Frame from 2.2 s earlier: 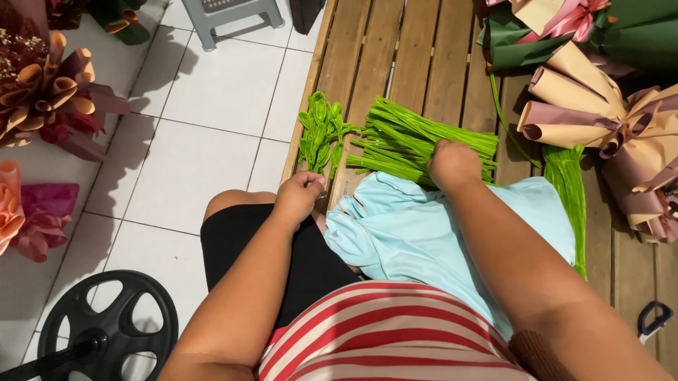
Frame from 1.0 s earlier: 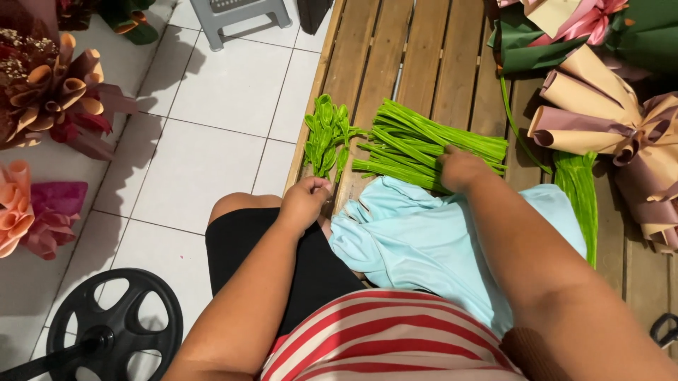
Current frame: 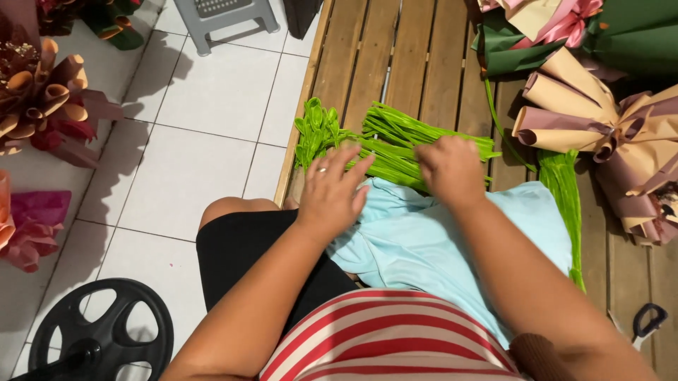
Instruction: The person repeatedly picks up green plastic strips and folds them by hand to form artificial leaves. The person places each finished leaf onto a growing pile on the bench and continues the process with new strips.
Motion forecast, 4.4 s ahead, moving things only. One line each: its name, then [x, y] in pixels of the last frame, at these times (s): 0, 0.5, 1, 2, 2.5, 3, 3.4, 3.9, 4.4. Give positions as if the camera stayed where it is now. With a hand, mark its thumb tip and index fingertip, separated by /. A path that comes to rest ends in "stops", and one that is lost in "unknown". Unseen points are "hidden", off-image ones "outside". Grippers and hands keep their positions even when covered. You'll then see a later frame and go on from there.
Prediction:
green pipe cleaner strip: [408, 159] [373, 152] [355, 134] [382, 132] [362, 147] [369, 149] [368, 152] [362, 166] [379, 151]
left hand: [365, 187]/[372, 158] [374, 164]/[385, 156] [363, 129]/[383, 128] [398, 190]/[394, 190] [399, 190]/[392, 191] [402, 195]/[396, 194] [397, 193]/[390, 188] [399, 205]/[397, 197] [408, 205]/[403, 205]
right hand: [422, 161]/[419, 155] [425, 177]/[419, 174] [389, 210]/[383, 209] [398, 199]/[396, 204] [399, 202]/[406, 191] [401, 204]/[406, 199] [401, 201]/[403, 194] [400, 212]/[398, 198] [404, 209]/[402, 213]

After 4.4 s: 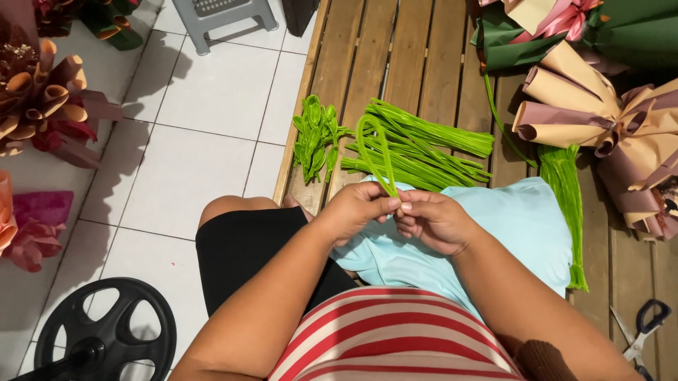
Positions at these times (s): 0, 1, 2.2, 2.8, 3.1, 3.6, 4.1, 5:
green pipe cleaner strip: [374, 148] [373, 170] [370, 176] [369, 173] [394, 165] [437, 167] [433, 171] [429, 177]
left hand: [404, 201]/[399, 202] [348, 141]/[358, 142] [341, 141]/[346, 142] [335, 136]/[340, 137] [343, 170]/[349, 161] [391, 184]/[392, 178] [364, 155]/[402, 169] [396, 181]/[400, 174]
right hand: [400, 206]/[398, 210] [408, 210]/[405, 215] [406, 214]/[402, 220] [408, 207]/[404, 211] [447, 162]/[444, 161] [411, 174]/[407, 165] [419, 170]/[415, 163] [414, 178]/[414, 170]

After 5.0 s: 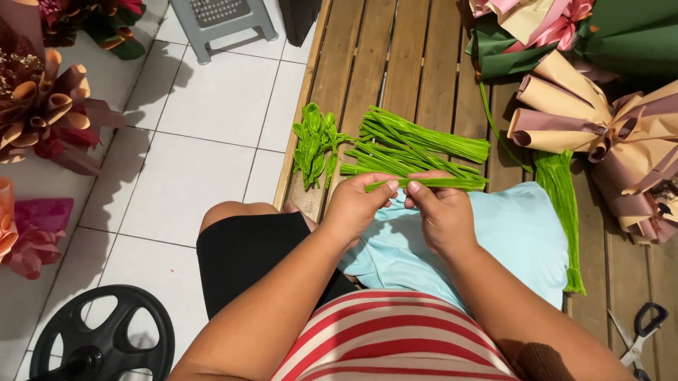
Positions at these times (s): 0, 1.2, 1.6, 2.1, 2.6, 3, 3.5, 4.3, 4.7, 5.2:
green pipe cleaner strip: [426, 183] [420, 190] [429, 217] [428, 225] [426, 207] [419, 209] [416, 221] [428, 199] [425, 205] [426, 205]
left hand: [394, 186]/[398, 179] [394, 184]/[398, 176] [402, 201]/[405, 196] [400, 207]/[404, 203] [407, 202]/[408, 199] [411, 206]/[410, 204] [397, 209]/[403, 209] [411, 206]/[411, 205] [405, 211]/[412, 209] [420, 230]/[424, 225]
right hand: [411, 184]/[412, 176] [425, 193]/[409, 205] [428, 205]/[418, 221] [420, 226]/[408, 207] [424, 195]/[413, 204] [416, 212]/[409, 211] [409, 210]/[409, 207] [418, 217]/[423, 212] [422, 214]/[426, 215] [427, 222]/[431, 224]

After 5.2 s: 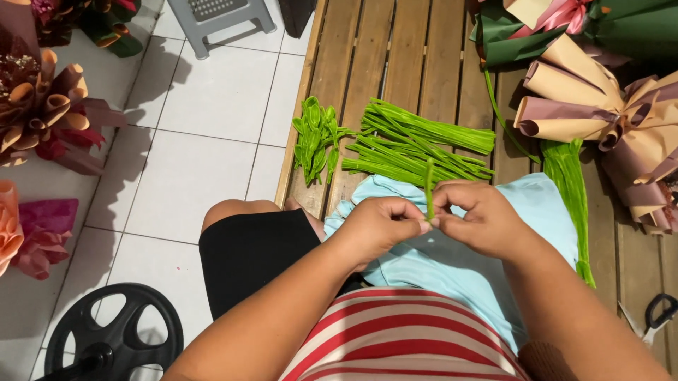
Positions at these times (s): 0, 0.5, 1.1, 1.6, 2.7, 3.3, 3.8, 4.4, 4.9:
green pipe cleaner strip: [429, 201] [401, 171] [406, 190] [411, 185] [409, 198] [406, 200] [401, 189] [407, 187] [402, 182]
left hand: [424, 227]/[428, 222] [415, 185]/[413, 184] [401, 171]/[405, 178] [395, 169]/[403, 156] [414, 191]/[410, 185] [411, 193]/[411, 184] [399, 184]/[392, 190] [410, 187]/[402, 192] [410, 185]/[402, 195]
right hand: [430, 219]/[435, 221] [422, 195]/[420, 196] [407, 195]/[395, 207] [418, 196]/[408, 212] [406, 200]/[395, 214] [407, 209]/[403, 226] [411, 212]/[409, 202] [409, 207]/[420, 190] [417, 196]/[418, 189]

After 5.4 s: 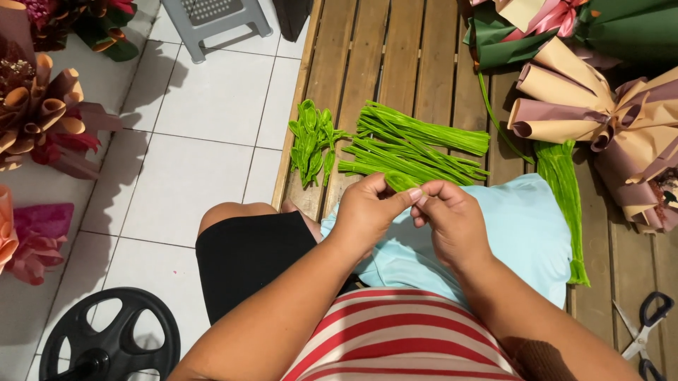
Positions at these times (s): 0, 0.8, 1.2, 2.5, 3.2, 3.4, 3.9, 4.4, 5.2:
green pipe cleaner strip: [405, 185] [403, 188] [403, 186] [401, 193] [414, 200] [411, 195] [406, 189] [416, 208] [401, 182]
left hand: [409, 194]/[402, 198] [401, 187]/[394, 198] [406, 189]/[402, 196] [410, 193]/[405, 199] [419, 202]/[420, 195] [418, 199]/[418, 189] [418, 187]/[416, 180] [426, 204]/[427, 197] [405, 178]/[403, 172]
right hand: [420, 197]/[417, 196] [416, 203]/[416, 193] [420, 195]/[420, 190] [425, 203]/[421, 209] [429, 208]/[423, 204] [432, 200]/[426, 204] [429, 202]/[425, 198] [427, 204]/[416, 211] [423, 211]/[426, 191]

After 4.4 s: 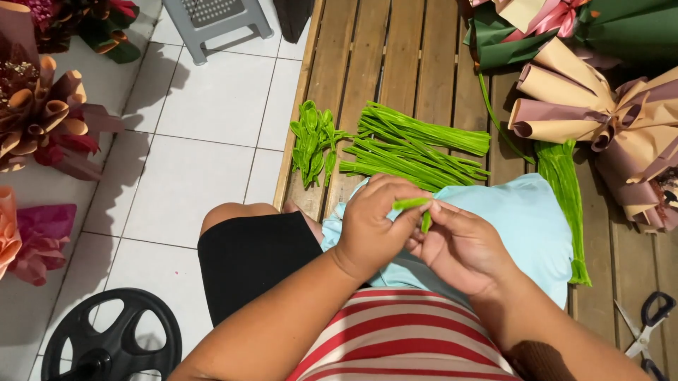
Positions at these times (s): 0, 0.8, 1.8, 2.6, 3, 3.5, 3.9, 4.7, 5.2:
green pipe cleaner strip: [417, 206] [402, 181] [419, 190] [413, 187] [415, 190] [427, 201] [426, 201] [425, 205] [421, 202]
left hand: [427, 202]/[428, 195] [406, 176]/[404, 171] [424, 190]/[425, 182] [418, 185]/[422, 176] [416, 186]/[421, 178] [433, 198]/[434, 192] [429, 197]/[431, 191] [420, 196]/[419, 188] [412, 186]/[417, 195]
right hand: [428, 203]/[417, 210] [424, 210]/[427, 190] [429, 193]/[440, 200] [423, 202]/[433, 197] [435, 206]/[431, 199] [440, 210]/[449, 194] [433, 215]/[439, 187] [445, 217]/[441, 180] [429, 217]/[431, 231]

